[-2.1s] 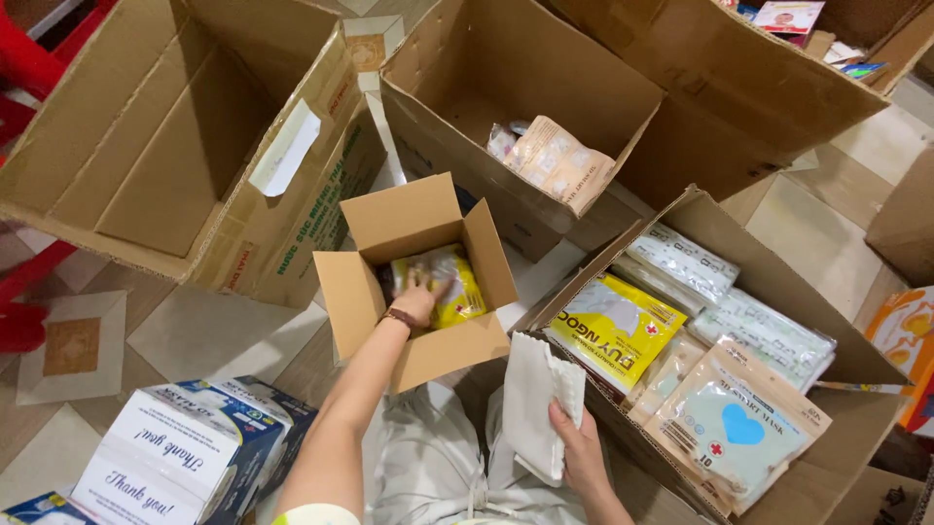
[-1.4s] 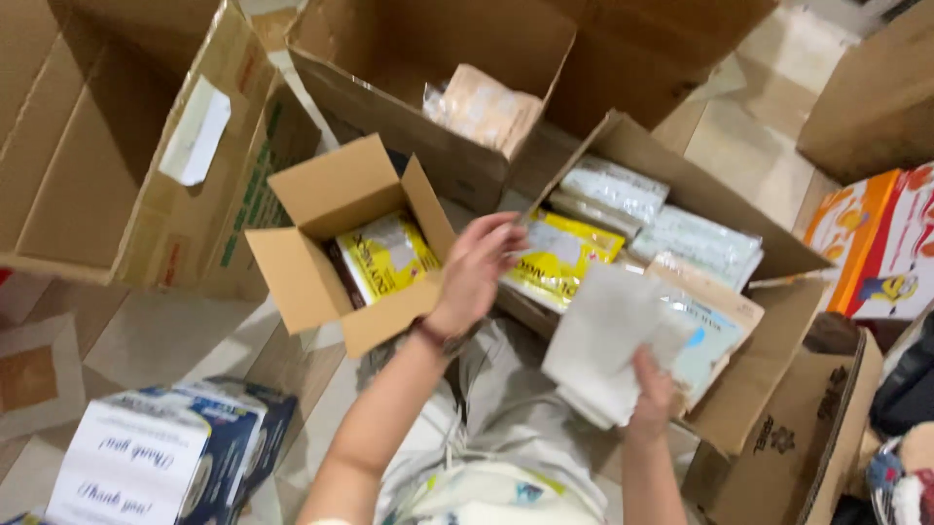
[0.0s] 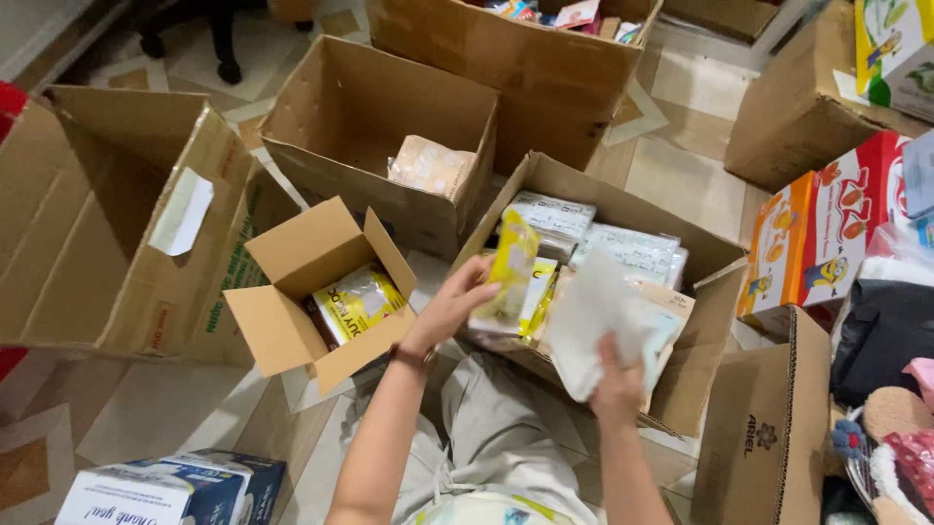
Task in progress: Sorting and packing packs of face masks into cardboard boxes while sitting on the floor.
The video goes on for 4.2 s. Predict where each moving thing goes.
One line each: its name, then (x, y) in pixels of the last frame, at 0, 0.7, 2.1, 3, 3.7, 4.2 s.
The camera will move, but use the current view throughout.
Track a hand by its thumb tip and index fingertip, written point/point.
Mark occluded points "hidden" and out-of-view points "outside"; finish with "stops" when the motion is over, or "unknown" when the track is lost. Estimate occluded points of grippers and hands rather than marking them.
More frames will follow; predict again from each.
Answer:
white cloth: (594, 324) (332, 412) (448, 397) (301, 323) (406, 383) (470, 356)
yellow mask pack: (509, 273) (431, 354) (384, 358) (347, 374) (407, 325) (295, 283)
left hand: (493, 288)/(495, 278) (337, 401)/(340, 360) (332, 353)/(362, 323) (294, 377)/(330, 329) (360, 373)/(378, 330) (255, 317)/(268, 306)
right hand: (599, 338)/(606, 324) (343, 466)/(290, 422) (436, 351)/(417, 356) (313, 376)/(301, 323) (416, 415)/(404, 374) (490, 361)/(480, 347)

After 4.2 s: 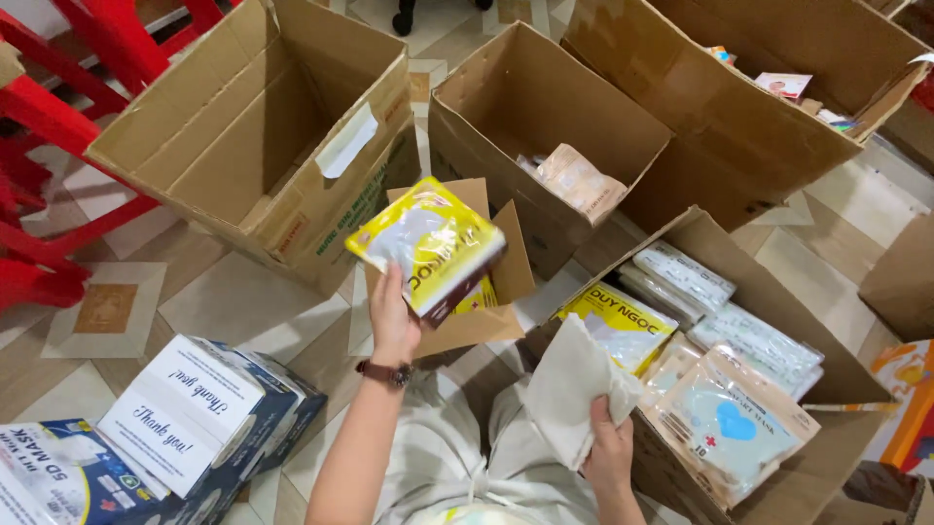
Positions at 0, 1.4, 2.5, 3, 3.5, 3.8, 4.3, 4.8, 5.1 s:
white cloth: (579, 386) (640, 405) (744, 437) (549, 405) (504, 364) (521, 399) (562, 400) (621, 387) (506, 396)
yellow mask pack: (426, 248) (448, 279) (435, 277) stops
yellow mask pack: (617, 325) (617, 325) (667, 314) (553, 327) (509, 408) (486, 366) (521, 370) (486, 348) (504, 345)
left hand: (397, 268)/(408, 261) (454, 269)/(456, 270) (644, 345)/(633, 341) (509, 320)/(545, 323) (475, 348)/(508, 322) (471, 348)/(511, 330) (469, 331)/(507, 319) (461, 364)/(482, 338) (447, 359)/(498, 338)
right hand: (603, 401)/(589, 382) (677, 419)/(672, 391) (779, 459)/(766, 429) (524, 429)/(546, 387) (481, 394)/(485, 343) (510, 432)/(508, 376) (548, 432)/(556, 399) (624, 396)/(614, 374) (492, 427)/(500, 378)

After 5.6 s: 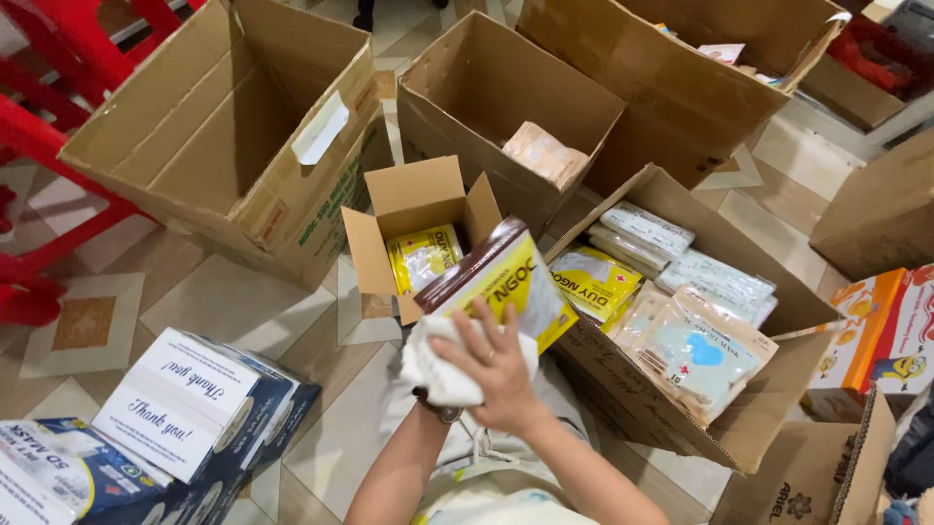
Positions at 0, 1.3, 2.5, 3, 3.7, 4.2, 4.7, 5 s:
white cloth: (455, 362) (543, 306) (566, 334) (651, 334) (719, 375) (601, 304) (486, 323) (513, 326)
yellow mask pack: (501, 292) (466, 281) (429, 252) (423, 258) stops
yellow mask pack: (593, 283) (593, 283) (593, 283) (593, 283) (608, 277) (605, 253) (541, 271) (477, 283)
left hand: (460, 306)/(486, 289) (459, 284)/(477, 272) (453, 253)/(447, 240) (514, 220)/(514, 217) (612, 294)/(609, 292) (544, 258)/(581, 264) (476, 276)/(520, 265) (449, 294)/(493, 271)
right hand: (444, 381)/(434, 341) (547, 312)/(544, 306) (580, 328)/(572, 323) (685, 336)/(673, 326) (746, 385)/(735, 366) (589, 329)/(607, 283) (463, 352)/(468, 302) (509, 354)/(517, 319)

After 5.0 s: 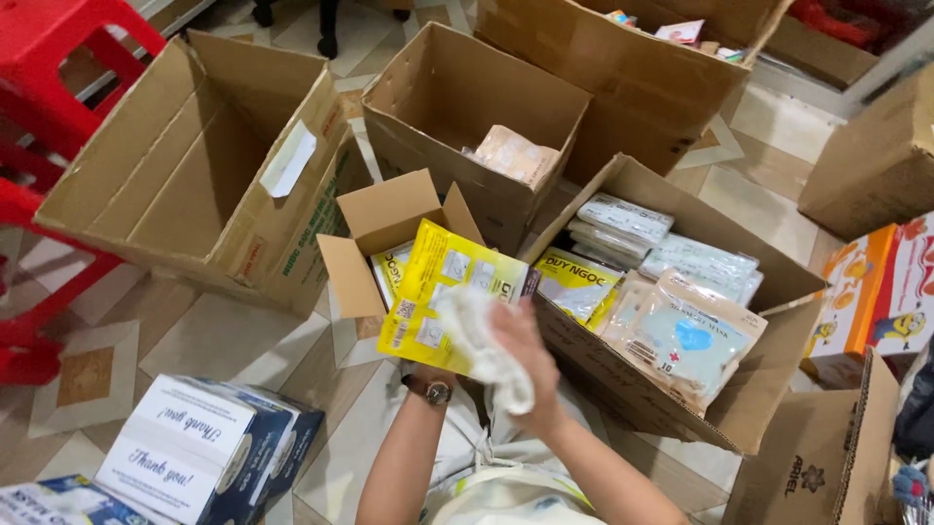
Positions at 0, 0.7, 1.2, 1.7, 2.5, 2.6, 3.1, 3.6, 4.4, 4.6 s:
white cloth: (485, 343) (453, 334) (577, 356) (487, 330) (483, 301) (506, 318) (556, 340) (571, 341) stops
yellow mask pack: (452, 299) (424, 320) (490, 330) (479, 300) (465, 333) (481, 331) (461, 282) (415, 250) (417, 270) (418, 270)
left hand: (426, 313)/(468, 285) (405, 319)/(442, 287) (437, 321)/(448, 289) (441, 345)/(471, 306) (421, 338)/(467, 301) (455, 344)/(487, 303) (440, 299)/(451, 279) (416, 262)/(420, 252) (414, 271)/(420, 261) (412, 273)/(432, 281)
right hand: (484, 371)/(486, 336) (448, 395)/(451, 322) (535, 343)/(533, 320) (490, 361)/(506, 312) (479, 334)/(482, 294) (499, 349)/(507, 309) (563, 348)/(560, 335) (582, 338)/(578, 328) stops

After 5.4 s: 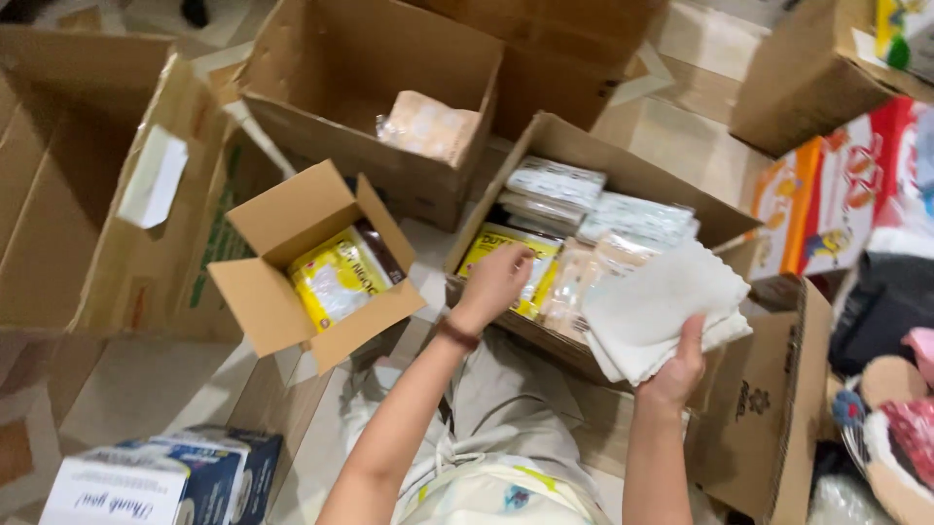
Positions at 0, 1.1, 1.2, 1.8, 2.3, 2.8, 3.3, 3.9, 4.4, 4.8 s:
white cloth: (664, 309) (533, 276) (495, 302) (400, 322) (426, 400) (502, 338) (392, 377) (421, 303) (451, 344) (467, 322)
yellow mask pack: (511, 267) (512, 285) (498, 274) (426, 357) (392, 337) (424, 333) (374, 338) (396, 342) (382, 310) (319, 267)
left hand: (526, 255)/(527, 245) (492, 316)/(490, 316) (468, 320)/(493, 289) (379, 333)/(405, 295) (363, 330)/(390, 293) (328, 333)/(363, 298) (372, 405)/(357, 374) (356, 361)/(400, 299) (390, 331)/(375, 290) (308, 295)/(304, 280)
right hand: (695, 317)/(685, 294) (530, 323)/(541, 293) (489, 341)/(508, 290) (391, 365)/(363, 315) (412, 433)/(384, 403) (481, 342)/(478, 317) (408, 408)/(408, 352) (418, 334)/(417, 292) (449, 352)/(447, 332) (479, 317)/(474, 303)

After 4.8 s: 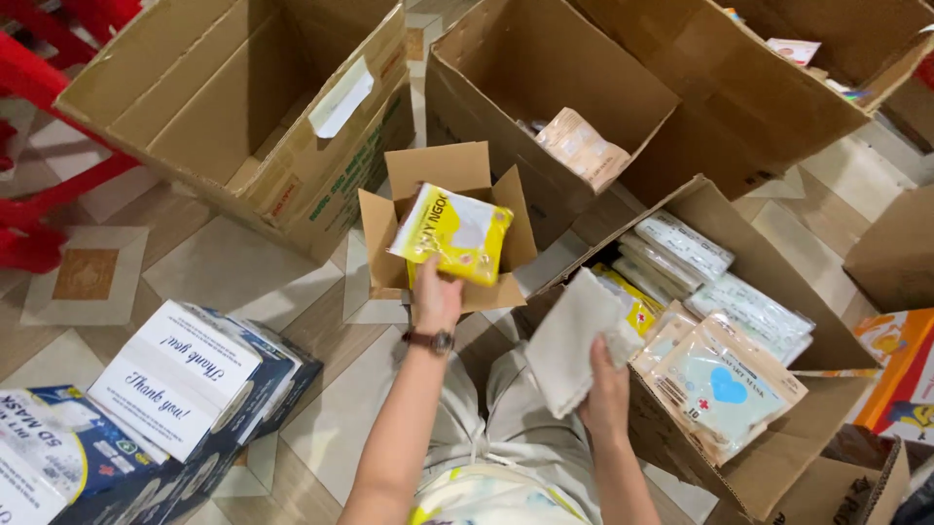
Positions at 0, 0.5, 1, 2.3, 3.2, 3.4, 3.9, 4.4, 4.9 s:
white cloth: (579, 340) (582, 349) (595, 355) (737, 427) (785, 472) (785, 468) (790, 465) (845, 493) (649, 324)
yellow mask pack: (628, 302) (628, 302) (628, 302) (618, 309) (646, 325) (620, 316) (639, 327) (668, 300) (659, 253)
left hand: (434, 254)/(432, 239) (444, 249)/(447, 236) (430, 254)/(435, 257) (630, 369)/(655, 332) (676, 357)/(681, 351) (648, 342)/(639, 324) (672, 364)/(665, 360) (666, 322)/(668, 320) (635, 265)/(663, 250)
right hand: (599, 340)/(589, 325) (605, 348)/(599, 331) (616, 356)/(611, 335) (771, 446)/(762, 422) (828, 495)/(815, 474) (828, 490)/(814, 469) (827, 485)/(812, 461) (885, 522)/(868, 490) (684, 321)/(660, 308)

